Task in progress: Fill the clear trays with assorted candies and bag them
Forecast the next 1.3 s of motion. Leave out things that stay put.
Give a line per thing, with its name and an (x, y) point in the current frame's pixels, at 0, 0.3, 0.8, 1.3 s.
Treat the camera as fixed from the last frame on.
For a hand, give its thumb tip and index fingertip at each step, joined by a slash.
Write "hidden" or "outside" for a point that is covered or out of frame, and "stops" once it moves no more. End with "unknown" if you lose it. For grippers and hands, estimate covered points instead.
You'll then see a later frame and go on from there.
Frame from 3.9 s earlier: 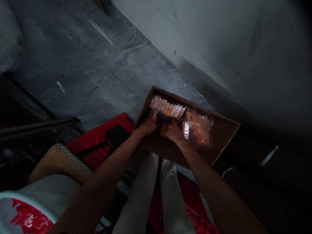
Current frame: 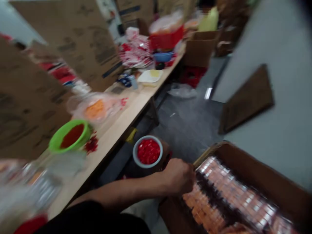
open cardboard box of packed candy trays: (239, 195) (161, 190) outside outside
left hand: (190, 180)/(186, 179) (140, 196)/(140, 197) outside outside

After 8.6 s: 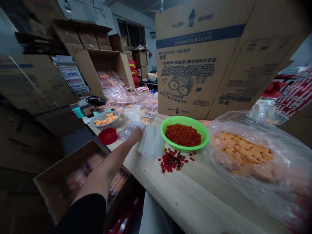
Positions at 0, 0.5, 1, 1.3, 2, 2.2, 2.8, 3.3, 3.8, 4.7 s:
clear plastic compartment tray: (132, 131) (137, 118) (164, 116) (219, 201) (230, 202) (245, 214) (257, 211) (263, 209) outside (248, 224)
clear plastic compartment tray: (132, 131) (137, 118) (166, 117) (235, 211) (253, 214) (273, 230) (296, 232) (291, 224) outside outside
clear plastic compartment tray: (132, 131) (137, 118) (166, 117) (246, 217) (265, 220) outside outside outside outside outside
left hand: (143, 135)/(140, 131) (134, 126)/(133, 122) (151, 127)/(154, 127) (230, 224)/(237, 231) (227, 204)/(233, 206) (242, 217)/(242, 213) (290, 226)/(255, 198) (284, 220)/(262, 205) (286, 232)/(268, 208) (265, 226)/(258, 218)

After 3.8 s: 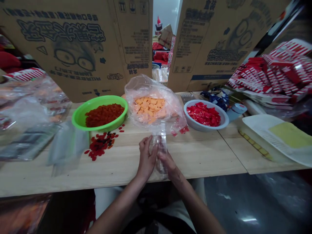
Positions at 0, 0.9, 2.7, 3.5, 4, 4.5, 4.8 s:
clear plastic compartment tray: (161, 151) (145, 155) (131, 167) (130, 162) (138, 158) (144, 158) (144, 158)
clear plastic compartment tray: (161, 151) (150, 154) (149, 159) (160, 157) stops
clear plastic compartment tray: (161, 151) (146, 155) (148, 160) (178, 152) (183, 152) (191, 154) (191, 154)
left hand: (158, 145)/(155, 138) (148, 149)/(150, 147) (130, 150)/(131, 152) (153, 180)/(152, 160) (148, 180)/(153, 166) (179, 134)/(180, 134) (176, 129)/(177, 130)
right hand: (158, 153)/(154, 139) (148, 151)/(151, 136) (163, 148)/(163, 130) (180, 153)/(181, 143) (186, 147)/(186, 138) (180, 130)/(177, 125) (181, 127)/(181, 122)

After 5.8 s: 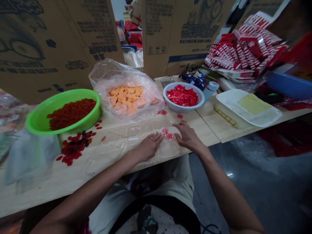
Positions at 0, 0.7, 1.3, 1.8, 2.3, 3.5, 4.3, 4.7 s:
clear plastic compartment tray: (102, 159) (102, 159) (102, 159) (102, 159) (95, 158) (111, 151) stops
small red packet: (165, 131) (165, 131) (157, 135) stops
small red packet: (164, 112) (164, 112) (164, 112) (161, 114) (145, 144) stops
small red packet: (159, 112) (159, 112) (159, 112) (159, 112) (159, 112) (141, 141) hidden hidden
small red packet: (180, 116) (180, 116) (180, 116) (180, 116) (180, 116) hidden (167, 124) (148, 134)
left hand: (155, 145)/(164, 138) (156, 122)/(162, 119) (133, 145)/(140, 142) (149, 154)/(151, 145) (120, 161)/(122, 151) (141, 143)/(139, 143) (140, 142)/(143, 136) (140, 140)/(139, 135)
right hand: (177, 134)/(173, 126) (173, 138)/(169, 134) (164, 137)/(160, 133) (164, 118)/(163, 116) unknown

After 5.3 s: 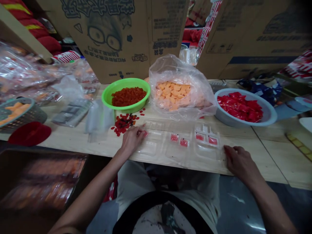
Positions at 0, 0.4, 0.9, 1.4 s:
clear plastic compartment tray: (150, 138) (154, 138) (156, 137) (158, 139)
clear plastic compartment tray: (177, 144) (177, 144) (177, 144) (189, 144)
small red packet: (144, 133) (146, 133) (149, 133) (153, 134)
left hand: (144, 132)/(143, 133) (147, 139)/(151, 135) (151, 140)/(154, 134) (166, 150)/(170, 138)
right hand: (228, 154)/(225, 148) (235, 146)/(230, 140) (171, 135)/(166, 128) (182, 149)/(181, 138)

